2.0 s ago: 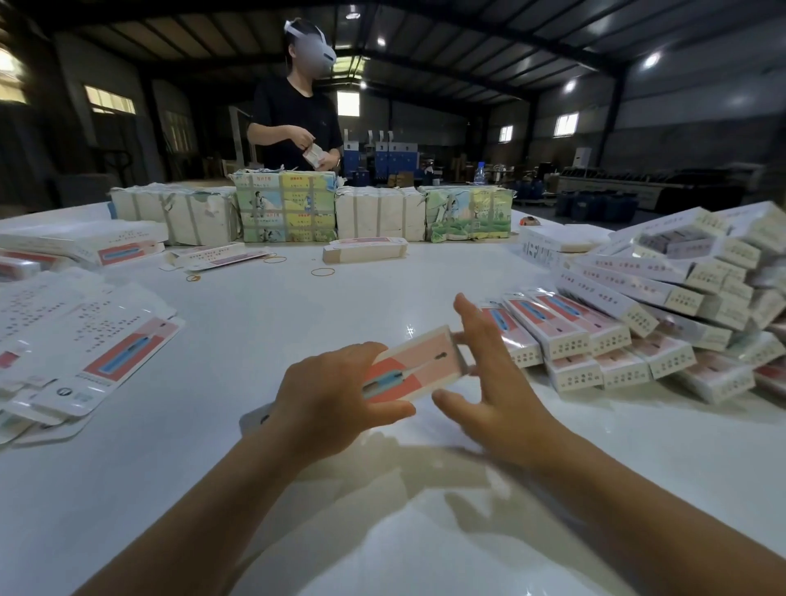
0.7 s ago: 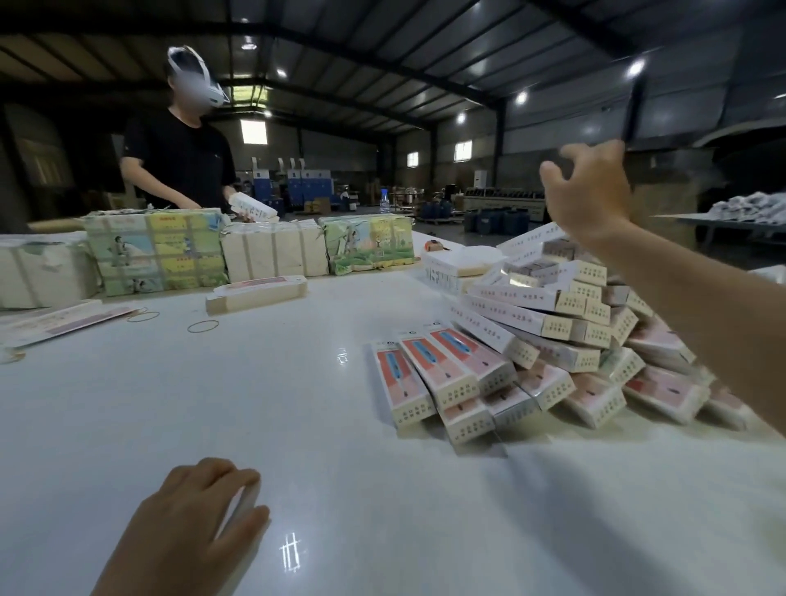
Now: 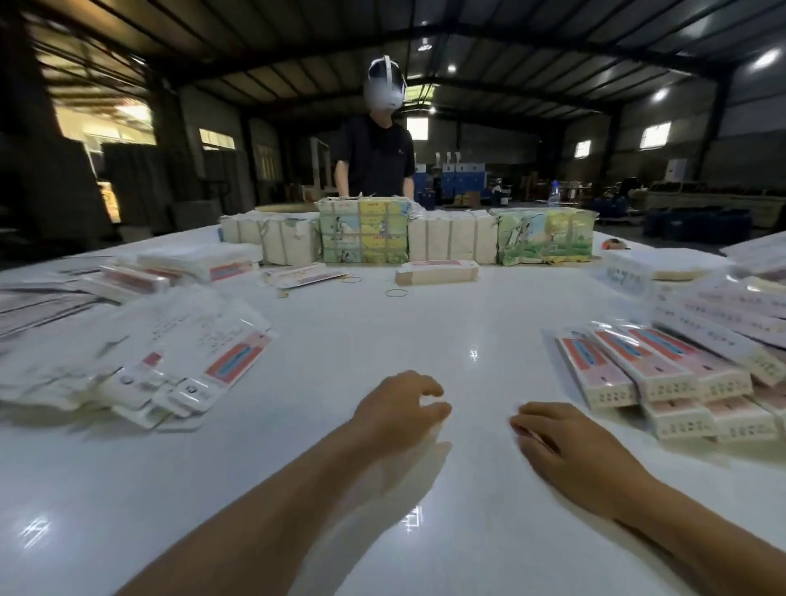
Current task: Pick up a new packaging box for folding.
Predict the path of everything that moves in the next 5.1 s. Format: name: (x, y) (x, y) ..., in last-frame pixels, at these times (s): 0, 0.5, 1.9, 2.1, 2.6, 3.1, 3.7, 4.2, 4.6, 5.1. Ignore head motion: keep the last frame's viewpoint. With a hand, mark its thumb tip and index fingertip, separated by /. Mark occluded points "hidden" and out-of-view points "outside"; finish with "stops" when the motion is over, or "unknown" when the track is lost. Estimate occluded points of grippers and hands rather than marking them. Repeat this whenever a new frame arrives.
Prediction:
pink and white toothbrush box: (219, 360) (209, 354) (494, 399) (482, 406) (477, 415) (467, 400) (482, 411) (484, 421) stops
left hand: (447, 399)/(443, 386) (226, 371)/(171, 340) (522, 440)/(486, 362) (519, 432)/(471, 353) (509, 443)/(478, 368) (492, 433)/(469, 395) (510, 442)/(483, 395) (510, 443)/(484, 403) (529, 443)/(499, 398) (523, 435)/(487, 395)
right hand: (514, 427)/(499, 410) (506, 439)/(510, 446) (553, 383)/(551, 350) (545, 387)/(534, 359) (530, 420)/(515, 410) (567, 383)/(566, 372) (537, 399)/(567, 338) (534, 399)/(522, 387) (541, 392)/(539, 367) (553, 372)/(528, 375)

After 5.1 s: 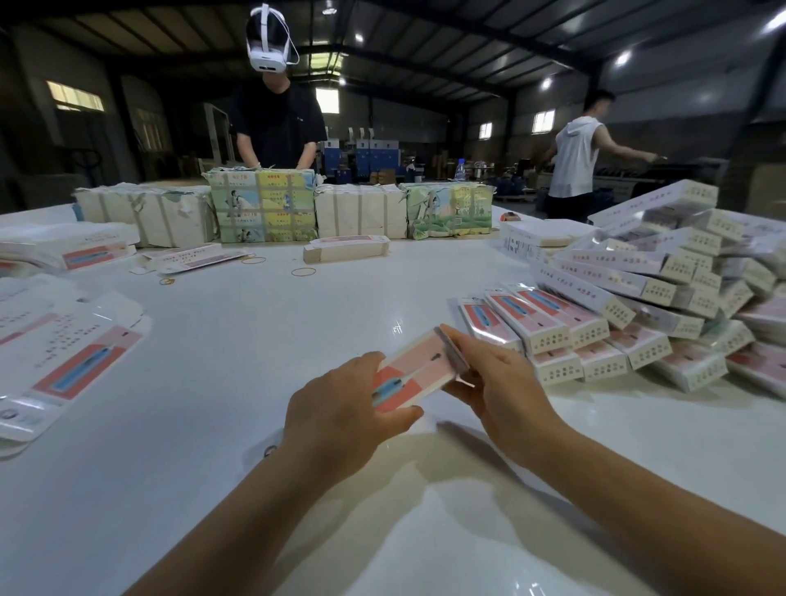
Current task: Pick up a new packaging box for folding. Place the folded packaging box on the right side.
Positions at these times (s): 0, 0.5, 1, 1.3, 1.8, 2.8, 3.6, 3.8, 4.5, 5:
pink and white toothbrush box: (384, 391) (386, 393) (389, 396) (383, 395) (377, 408) hidden hidden hidden (636, 228) (636, 228)
pink and white toothbrush box: (65, 364) (65, 364) (65, 364) (65, 364) (65, 364) (65, 364) (65, 364) (61, 359) (136, 298) (372, 409)
left hand: (425, 402)/(392, 366) (423, 405)/(392, 346) (433, 405)/(395, 356) (423, 409)/(387, 360) (401, 429)/(386, 373) (402, 408)/(404, 396) (252, 325)/(242, 310) (117, 367)/(29, 341) (96, 285)/(99, 283) (367, 382)/(360, 376)
right hand: (450, 337)/(428, 341) (458, 347)/(442, 328) (455, 354)/(433, 359) (432, 377)/(420, 365) (413, 420)/(397, 361) (624, 197)/(615, 189) (445, 406)/(434, 395) (444, 395)/(434, 387) (434, 394)/(422, 384) (443, 370)/(446, 370)

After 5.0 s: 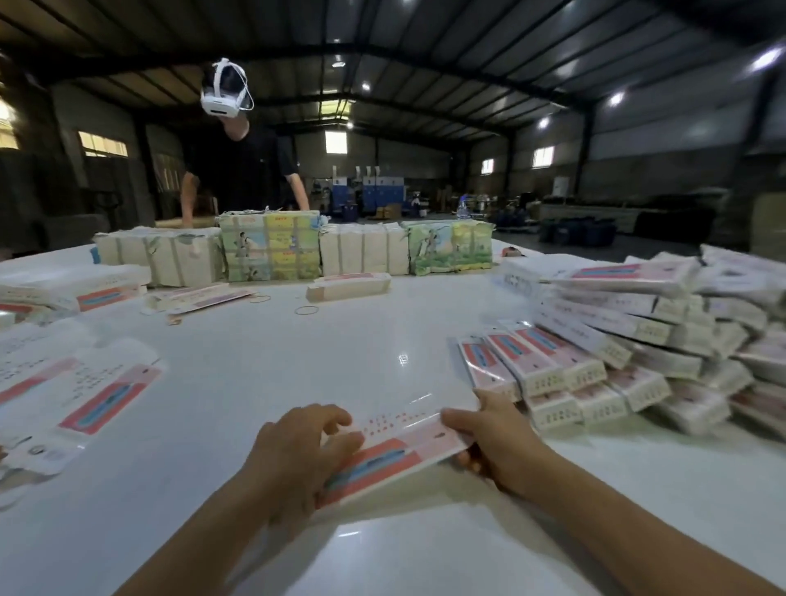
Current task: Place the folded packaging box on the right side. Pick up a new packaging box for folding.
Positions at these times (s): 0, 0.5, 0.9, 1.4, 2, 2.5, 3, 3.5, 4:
pink and white toothbrush box: (368, 457) (359, 450) (361, 448) (358, 423) (362, 433) (365, 444) (373, 434) (375, 441) (368, 441)
left hand: (364, 429)/(357, 422) (414, 465)/(368, 385) (414, 463)/(369, 388) (400, 438)/(370, 396) (411, 449)/(384, 403) (415, 461)/(384, 406) (423, 443)/(388, 396) (426, 446)/(390, 407) (421, 450)/(388, 393)
right hand: (440, 415)/(442, 415) (432, 399)/(419, 377) (419, 417)/(407, 410) (418, 409)/(426, 373) (423, 412)/(405, 406) (421, 414)/(410, 400) (418, 402)/(463, 353) (420, 399)/(403, 389) (434, 396)/(415, 376)

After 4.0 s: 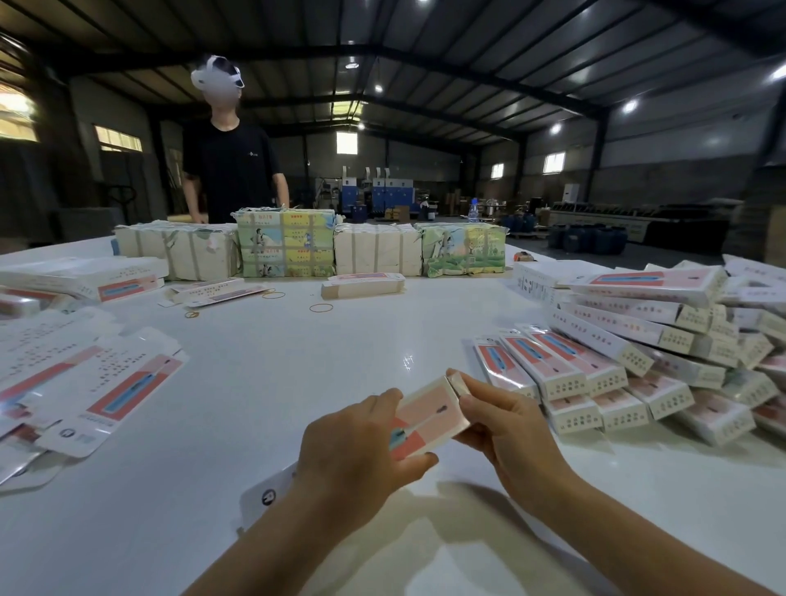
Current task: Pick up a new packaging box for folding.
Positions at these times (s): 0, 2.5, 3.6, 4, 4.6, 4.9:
pink and white toothbrush box: (393, 436) (698, 258) stops
pink and white toothbrush box: (113, 387) hidden (106, 384) (86, 381) (174, 331) (394, 433)
left hand: (445, 448)/(411, 390) (422, 455)/(418, 454) (148, 386)/(64, 378) (92, 405)/(43, 400) (167, 332)/(170, 326) (354, 427)/(371, 420)
right hand: (457, 395)/(439, 374) (751, 188)/(765, 174) (425, 434)/(410, 417) (423, 435)/(410, 412) (424, 435)/(413, 412) (462, 396)/(464, 408)

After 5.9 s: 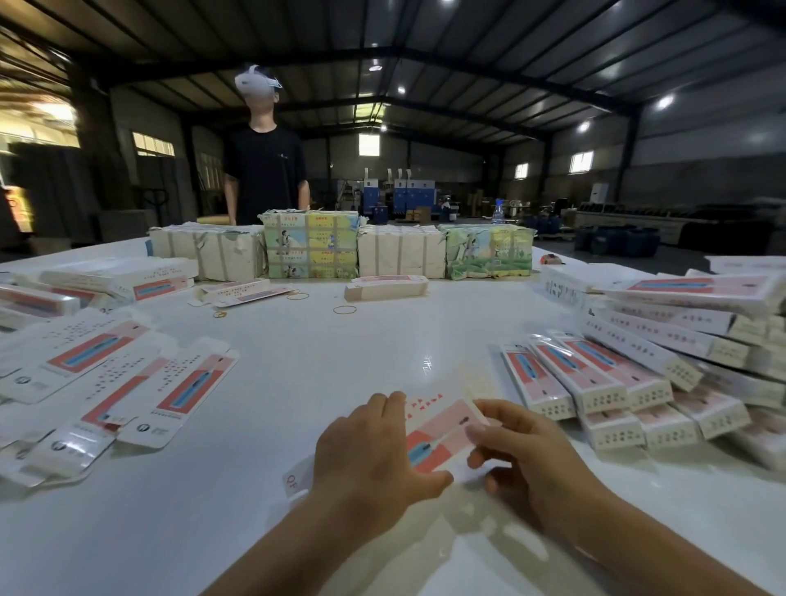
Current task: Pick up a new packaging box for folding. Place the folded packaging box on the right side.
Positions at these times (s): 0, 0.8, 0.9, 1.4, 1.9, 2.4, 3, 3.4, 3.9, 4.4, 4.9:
pink and white toothbrush box: (411, 445) (406, 431) (411, 434) (419, 444) (427, 452) (436, 448) (437, 451) (434, 456) (425, 456) (438, 423) (716, 218)
left hand: (456, 468)/(410, 390) (446, 451)/(412, 408) (451, 456)/(416, 412) (459, 467)/(427, 426) (474, 473)/(430, 427) (485, 464)/(444, 422) (474, 476)/(440, 425) (470, 482)/(436, 427) (458, 470)/(417, 440) (429, 455)/(406, 390) (446, 458)/(415, 475)
right hand: (463, 427)/(454, 414) (477, 417)/(467, 397) (474, 417)/(460, 401) (476, 416)/(477, 430) (480, 411)/(486, 369) (477, 418)/(465, 415) (491, 405)/(463, 410) (493, 418)/(461, 435) (434, 452)/(459, 376) (459, 448)/(454, 385) (741, 213)/(759, 210)

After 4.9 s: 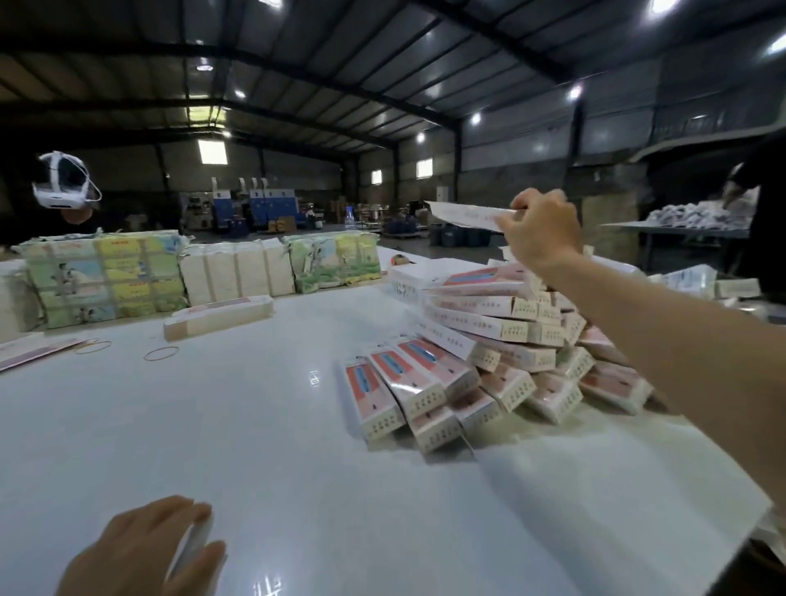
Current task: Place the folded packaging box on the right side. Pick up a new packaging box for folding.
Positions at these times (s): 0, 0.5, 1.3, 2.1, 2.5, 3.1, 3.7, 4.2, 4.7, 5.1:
pink and white toothbrush box: (481, 217) (454, 289) stops
pink and white toothbrush box: hidden hidden outside outside (164, 529) (167, 545) (174, 553) (180, 508) (186, 535) (194, 544)
left hand: (243, 536)/(227, 560) (220, 549)/(219, 516) outside outside (168, 571)/(177, 469) (259, 511)/(195, 428) (266, 525)/(217, 447) (236, 503)/(202, 473) (251, 525)/(219, 487) (258, 536)/(228, 495)
right hand: (502, 211)/(514, 207) (411, 263)/(405, 241) (260, 507)/(247, 495) (266, 493)/(255, 473) (282, 499)/(269, 454) (263, 490)/(251, 464) (258, 506)/(242, 511) (311, 445)/(310, 423) (278, 482)/(280, 408) (279, 489)/(254, 483)

